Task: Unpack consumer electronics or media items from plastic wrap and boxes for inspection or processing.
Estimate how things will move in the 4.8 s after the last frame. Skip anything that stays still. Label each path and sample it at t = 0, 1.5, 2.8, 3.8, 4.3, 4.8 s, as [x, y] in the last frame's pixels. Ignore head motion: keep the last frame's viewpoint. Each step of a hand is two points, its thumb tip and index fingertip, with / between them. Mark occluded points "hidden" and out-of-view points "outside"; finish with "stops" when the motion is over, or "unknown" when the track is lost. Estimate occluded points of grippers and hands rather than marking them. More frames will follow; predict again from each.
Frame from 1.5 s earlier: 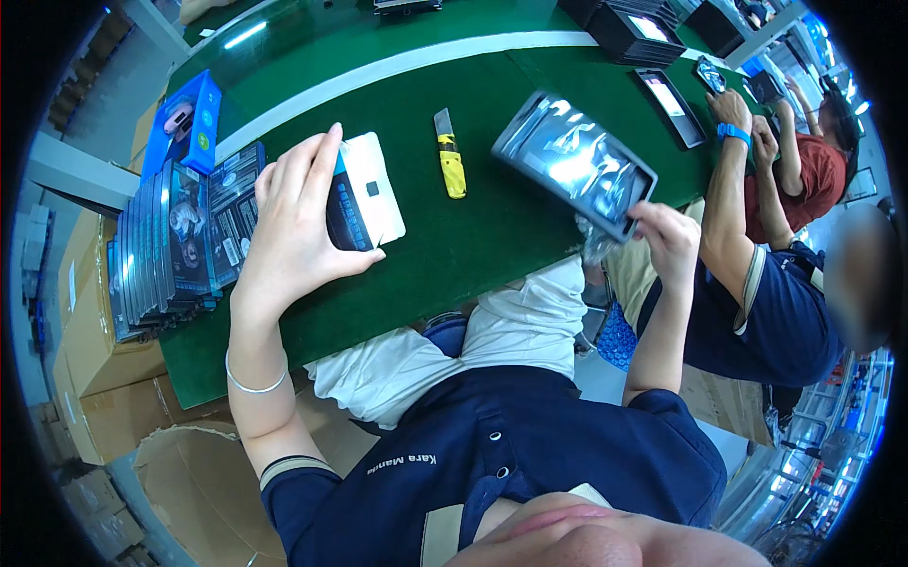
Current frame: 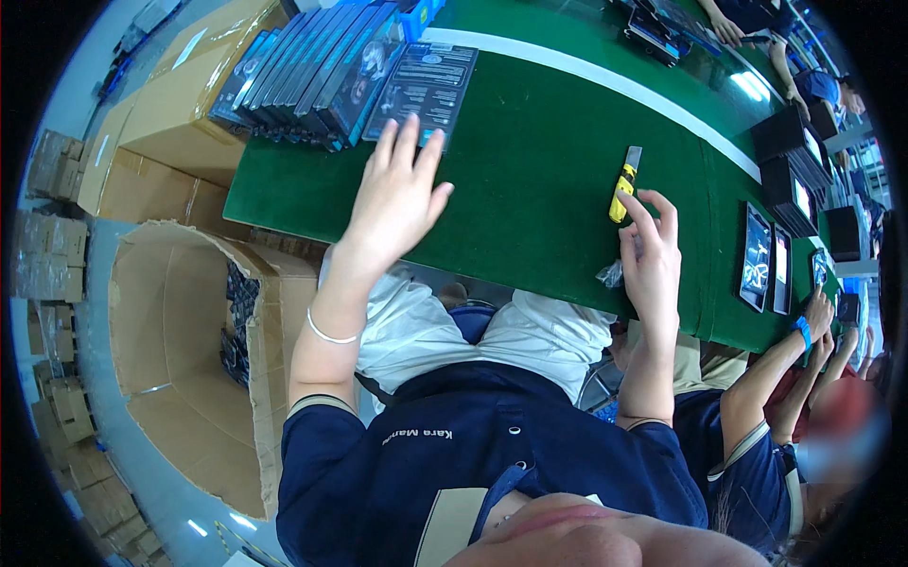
yellow utility knife: [624, 187] [655, 239] [646, 266] [661, 247] [560, 169] [560, 169]
black and blue battery box: [421, 94] [498, 220] [507, 229] [506, 187] [525, 234] [473, 252]
crumpled clear plastic wrap: [611, 274] [612, 280] [604, 323] [619, 271] [538, 332] [537, 286]
left hand: [442, 190]/[439, 136] [518, 278]/[570, 178] [510, 297]/[579, 191] [516, 249]/[541, 117] [529, 299]/[584, 203] [436, 286]/[482, 140]
right hand: [630, 231]/[621, 201] [639, 258]/[665, 242] [649, 272]/[648, 248] [648, 248]/[657, 218] [551, 286]/[562, 288] [573, 247]/[577, 270]

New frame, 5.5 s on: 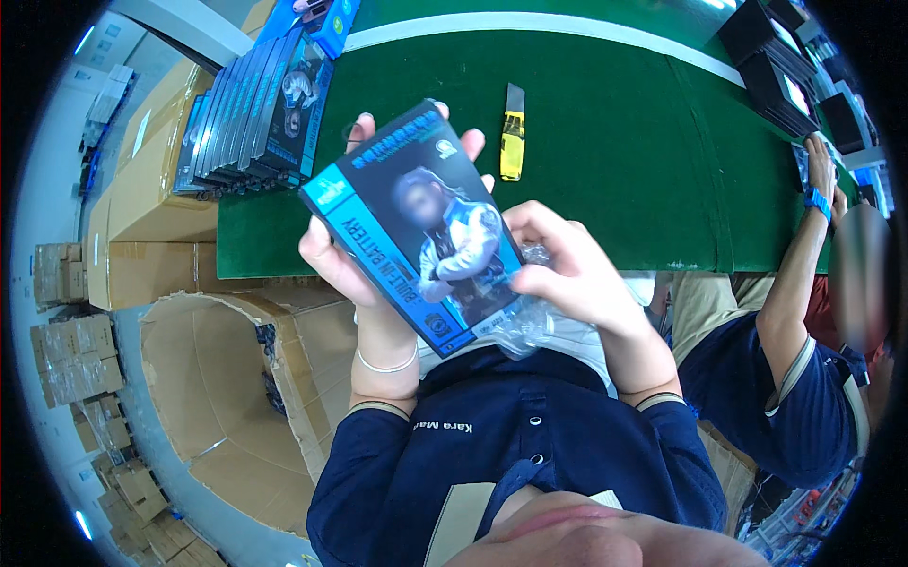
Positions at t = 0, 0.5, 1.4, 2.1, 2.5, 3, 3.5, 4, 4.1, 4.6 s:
black and blue battery box: [416, 227] [481, 261] [491, 296] [429, 270] [264, 264] [467, 302] [460, 211] [435, 233] [411, 237] [413, 237]
crumpled clear plastic wrap: [525, 318] [550, 298] [557, 343] [549, 323] [669, 281] [545, 247] [546, 300] [533, 316] [559, 288] [534, 290]
left hand: [303, 210]/[371, 114] [446, 250]/[443, 193] [458, 256]/[471, 197] [337, 308]/[417, 151] [312, 332]/[196, 219] [495, 369]/[486, 202] [523, 288]/[531, 219] [546, 295]/[521, 196] [529, 303]/[453, 167] [498, 273]/[403, 137]
right hand: [502, 279]/[507, 233] [523, 255]/[543, 213] [549, 272]/[557, 280] [587, 230]/[572, 259] [761, 242]/[745, 243] [522, 287]/[509, 241] [544, 243]/[571, 200] [549, 276]/[566, 224] [589, 251]/[598, 236] [536, 279]/[540, 252]

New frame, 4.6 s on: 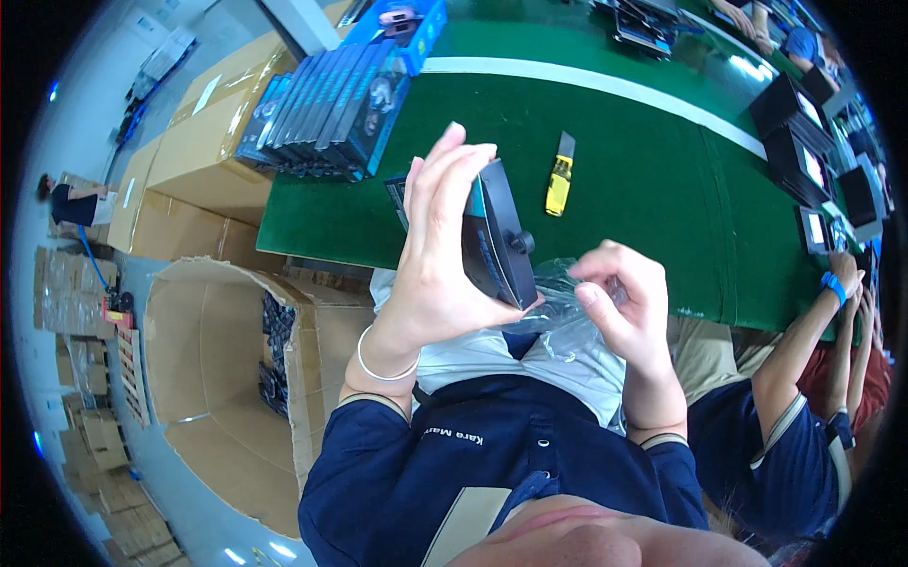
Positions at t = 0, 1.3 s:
left hand: [536, 284]/[492, 146] [540, 295]/[583, 201]
right hand: [567, 294]/[574, 272] [557, 255]/[567, 215]

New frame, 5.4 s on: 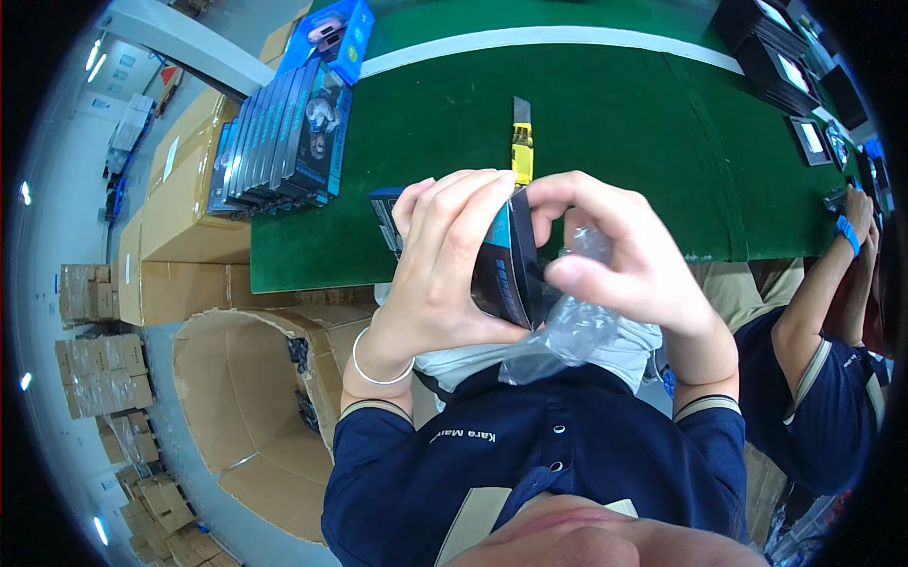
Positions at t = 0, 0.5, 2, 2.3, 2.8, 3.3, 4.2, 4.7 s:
black and blue battery box: [468, 248] [465, 237] [471, 243] [472, 244] [473, 254] [476, 261] [485, 238] [484, 249]
crumpled clear plastic wrap: [567, 319] [566, 285] [561, 279] [569, 266] [582, 260] [594, 285] hidden hidden
left hand: [531, 312]/[508, 177] [534, 298]/[535, 176] [525, 308]/[521, 163] [524, 305]/[530, 162] [525, 317]/[546, 180] [518, 325]/[547, 186] [527, 306]/[541, 229] [524, 321]/[528, 235]
right hand: [539, 271]/[524, 205] [529, 248]/[533, 206] [538, 224]/[527, 210] [535, 215]/[527, 169] [549, 219]/[549, 190] [560, 270]/[557, 237] [547, 289]/[549, 263] [559, 277]/[539, 263]

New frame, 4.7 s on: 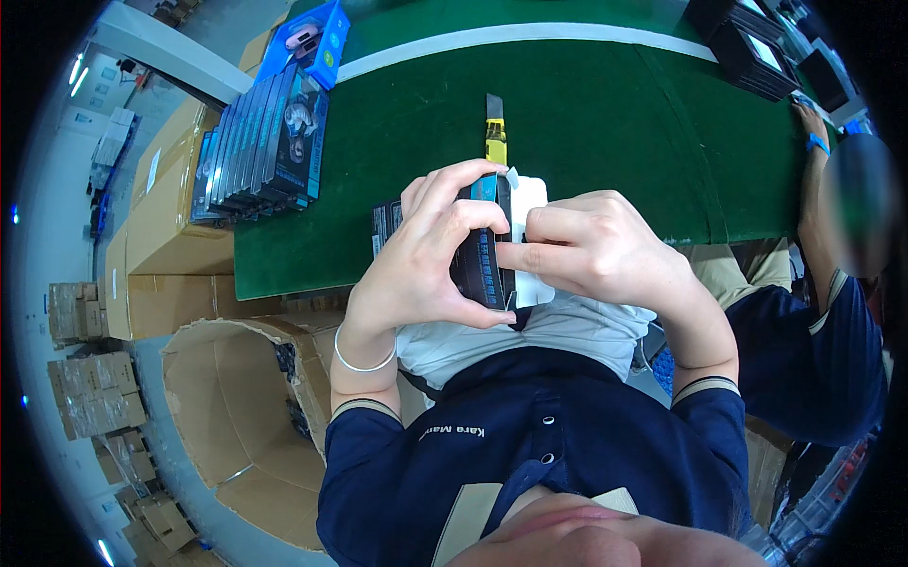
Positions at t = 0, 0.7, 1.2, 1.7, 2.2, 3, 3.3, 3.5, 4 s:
black and blue battery box: [461, 244] [441, 227] [430, 205] [270, 295] [231, 383] [280, 357] hidden hidden hidden
black plastic tray with foil pouch: hidden [581, 256] [680, 175] [697, 142] stops
crumpled clear plastic wrap: hidden [664, 274] [660, 269] [656, 253] [568, 260] [565, 268] [567, 263] [557, 131] outside
left hand: [505, 314]/[503, 228] [491, 297]/[535, 188] [453, 268]/[474, 154] [352, 306]/[242, 280] [261, 357]/[209, 377] [304, 348]/[286, 355] [420, 333]/[415, 286] [508, 119]/[505, 75] outside
right hand: [536, 268]/[515, 254] [654, 305]/[649, 285] [704, 250]/[708, 239] [694, 217]/[693, 196] [592, 224]/[584, 213] [569, 247]/[570, 238] [548, 225]/[553, 195] [530, 54]/[533, 33] outside

